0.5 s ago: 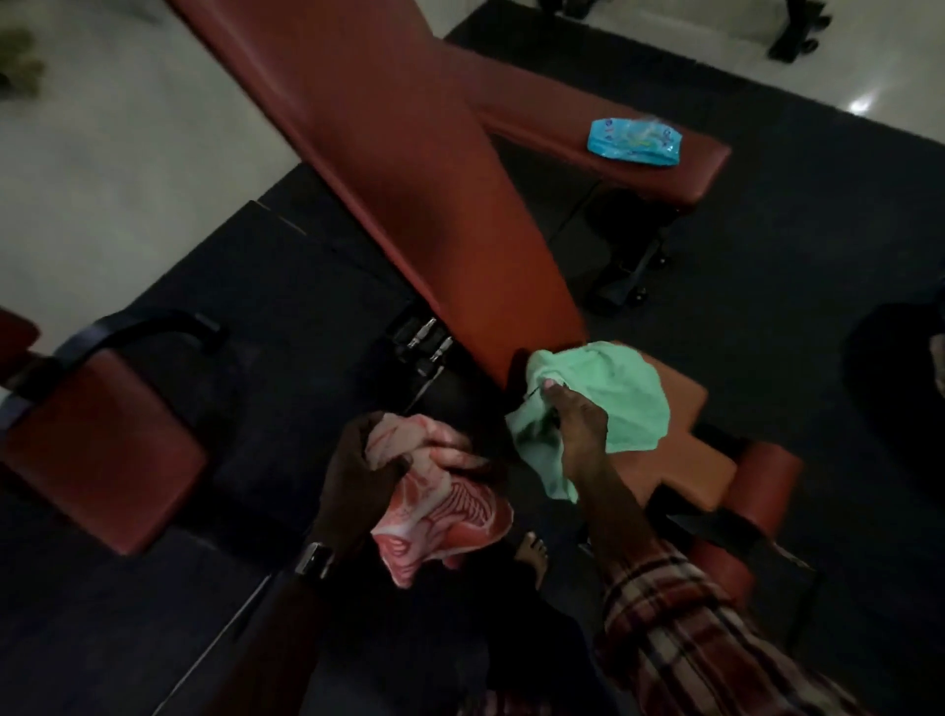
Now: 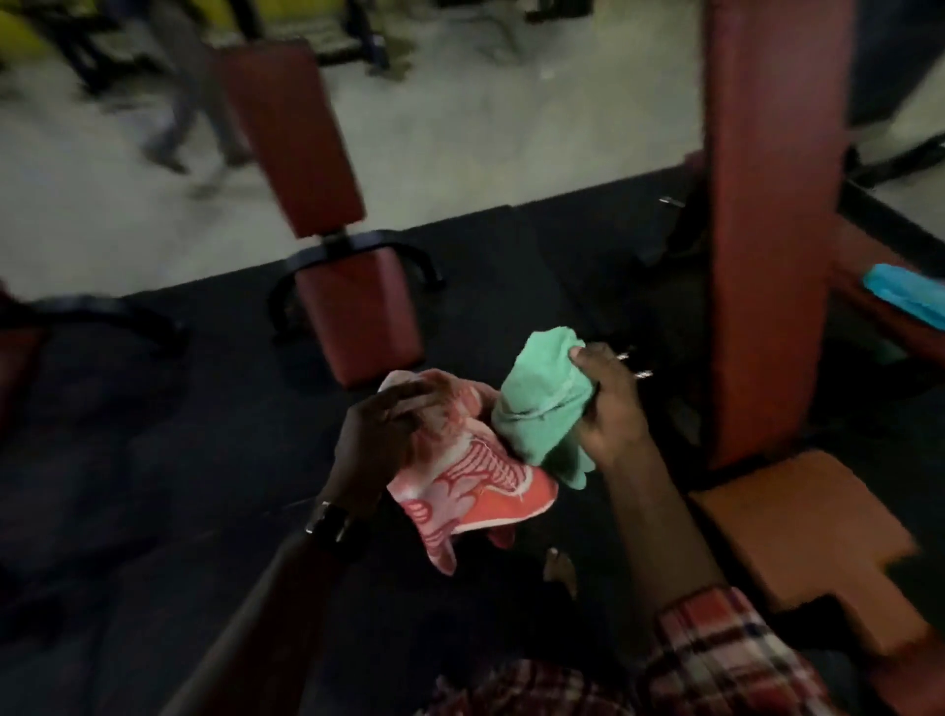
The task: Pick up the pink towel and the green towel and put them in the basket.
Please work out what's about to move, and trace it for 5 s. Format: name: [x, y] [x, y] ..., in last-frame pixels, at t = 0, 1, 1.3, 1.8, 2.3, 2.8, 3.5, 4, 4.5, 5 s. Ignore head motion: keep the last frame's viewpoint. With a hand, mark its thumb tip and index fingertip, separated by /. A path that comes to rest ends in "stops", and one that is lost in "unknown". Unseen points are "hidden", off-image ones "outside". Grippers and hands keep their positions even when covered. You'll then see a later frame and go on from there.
pink patterned towel: [461, 465] outside outside outside hidden hidden hidden hidden hidden hidden
green towel: [543, 403] outside outside outside hidden hidden hidden hidden hidden hidden
left hand: [412, 424]/[437, 388] outside outside unknown
right hand: [561, 355]/[579, 365] outside outside outside unknown

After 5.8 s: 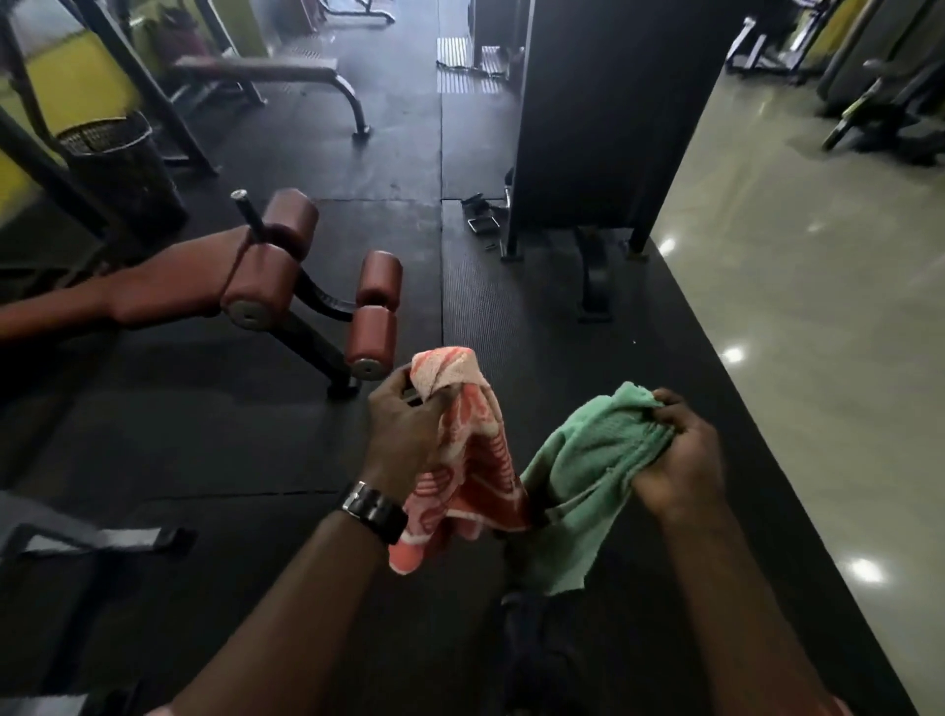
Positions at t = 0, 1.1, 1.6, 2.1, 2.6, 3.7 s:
pink patterned towel: [462, 455] [438, 119] [393, 58] [329, 55] [253, 32] [68, 1]
green towel: [588, 475] [483, 110] [430, 58] [362, 34] [282, 18] outside
left hand: [455, 389]/[443, 369] [427, 96]/[420, 90] [381, 38]/[369, 41] [310, 40]/[300, 34] [231, 20]/[221, 15] outside
right hand: [646, 415]/[657, 398] [488, 95]/[490, 73] [429, 43]/[431, 29] [362, 17]/[361, 4] [281, 4]/outside outside

